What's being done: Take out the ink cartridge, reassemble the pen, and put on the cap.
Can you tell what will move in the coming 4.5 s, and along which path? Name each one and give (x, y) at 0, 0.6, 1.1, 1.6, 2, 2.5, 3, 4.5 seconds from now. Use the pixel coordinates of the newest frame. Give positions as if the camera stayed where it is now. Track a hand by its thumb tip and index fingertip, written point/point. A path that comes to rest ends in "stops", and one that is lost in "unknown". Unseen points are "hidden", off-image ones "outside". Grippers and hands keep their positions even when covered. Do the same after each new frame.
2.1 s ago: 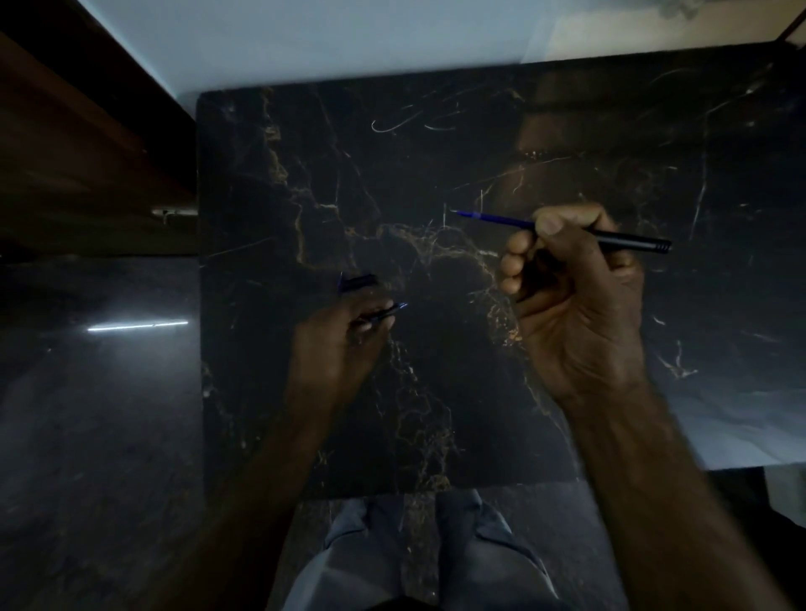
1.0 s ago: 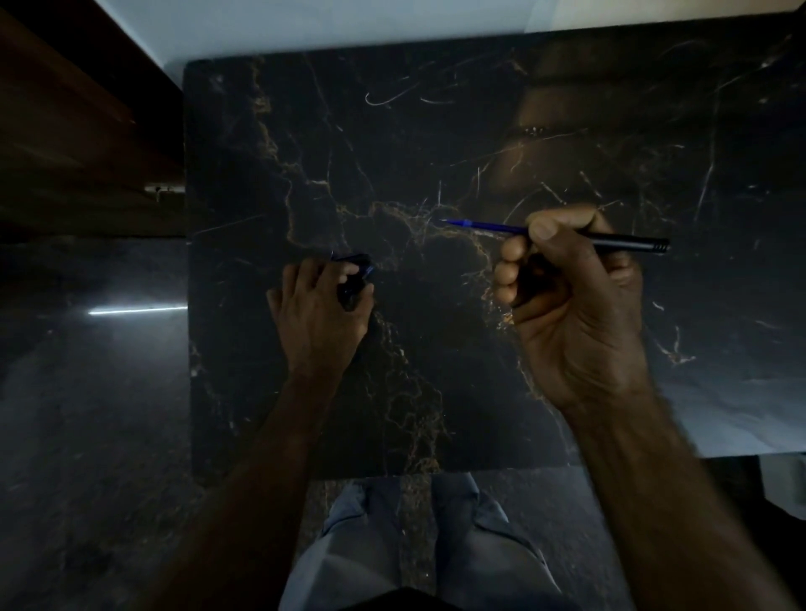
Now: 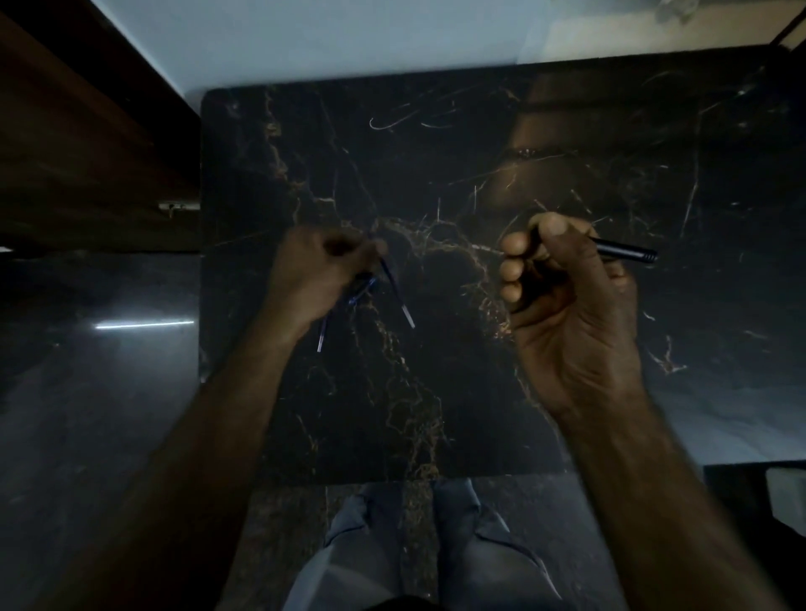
black pen barrel: (600, 247) (581, 252) (573, 253) (546, 263) (548, 269) (550, 253) (551, 233) (507, 257)
blue ink cartridge: (389, 278) (396, 294) stops
blue ink cartridge: (325, 321) (325, 321) (325, 321) (319, 305) (302, 268) (352, 246) (455, 199) (448, 247)
left hand: (380, 240)/(375, 255) (406, 257)/(381, 271) (330, 252)/(316, 260) (329, 293)/(319, 299) (296, 252)/(298, 256) unknown
right hand: (540, 229)/(535, 232) (520, 242)/(518, 246) (517, 244)/(516, 251) (491, 261)/(497, 269) (492, 265)/(491, 266) unknown

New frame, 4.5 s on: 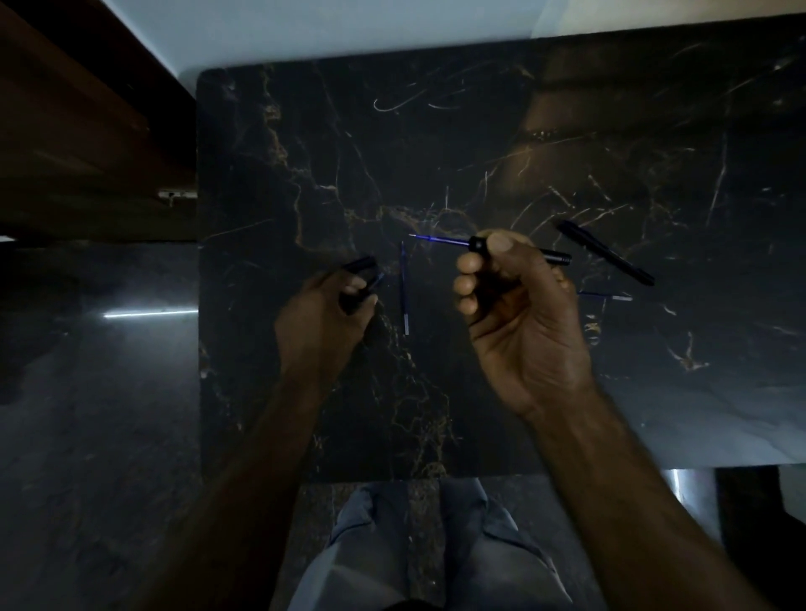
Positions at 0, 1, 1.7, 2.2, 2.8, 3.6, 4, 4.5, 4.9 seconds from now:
black pen barrel: (524, 252) (550, 254) (520, 248) (507, 253) (480, 270) (456, 287) (479, 260) (504, 266) (515, 276)
blue ink cartridge: (461, 242) (468, 253) (441, 249) hidden hidden hidden hidden hidden hidden
black pen grip section with blue tip: (366, 290) (368, 255) (399, 252) (402, 243) (391, 261) (384, 264) (395, 251) (410, 264) (430, 285)
left hand: (371, 294)/(357, 286) (356, 266)/(358, 251) (399, 258)/(393, 241) (404, 247)/(408, 238) (397, 266)/(399, 242) (388, 270)/(383, 248) (403, 254)/(399, 237) (415, 265)/(418, 256) (439, 289)/(439, 265)
right hand: (488, 245)/(484, 251) (499, 246)/(498, 252) (470, 247)/(467, 246) (456, 247)/(453, 256) (480, 238)/(446, 275) (467, 275)/(452, 275) (471, 263)/(462, 251) (475, 262)/(468, 270) (473, 273)/(467, 290)

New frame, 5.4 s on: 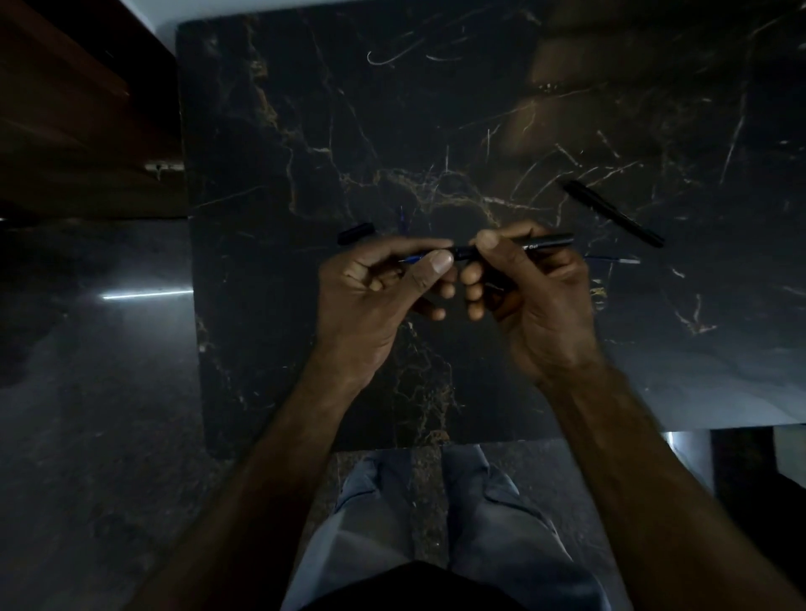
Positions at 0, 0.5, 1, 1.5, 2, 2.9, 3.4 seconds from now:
black pen barrel: (523, 244) (509, 213) (513, 229) (540, 200) (483, 226) (389, 281) (377, 285)
black pen grip section with blue tip: (429, 257) (415, 226) (435, 232) (445, 206) hidden hidden hidden
black pen cap: (356, 233) (356, 234) (355, 234) (387, 222) (376, 226) (357, 226) (370, 226)
left hand: (434, 259)/(440, 240) (426, 224)/(428, 202) (360, 239)/(344, 220) (388, 237)/(383, 205) (389, 230)/(388, 216) (372, 223)/(362, 231) (383, 223)/(360, 214)
right hand: (484, 241)/(481, 253) (468, 202)/(465, 229) (479, 224)/(472, 231) (501, 195)/(491, 205) (440, 220)/(445, 223) (463, 279)/(457, 274) (492, 303)/(489, 298)

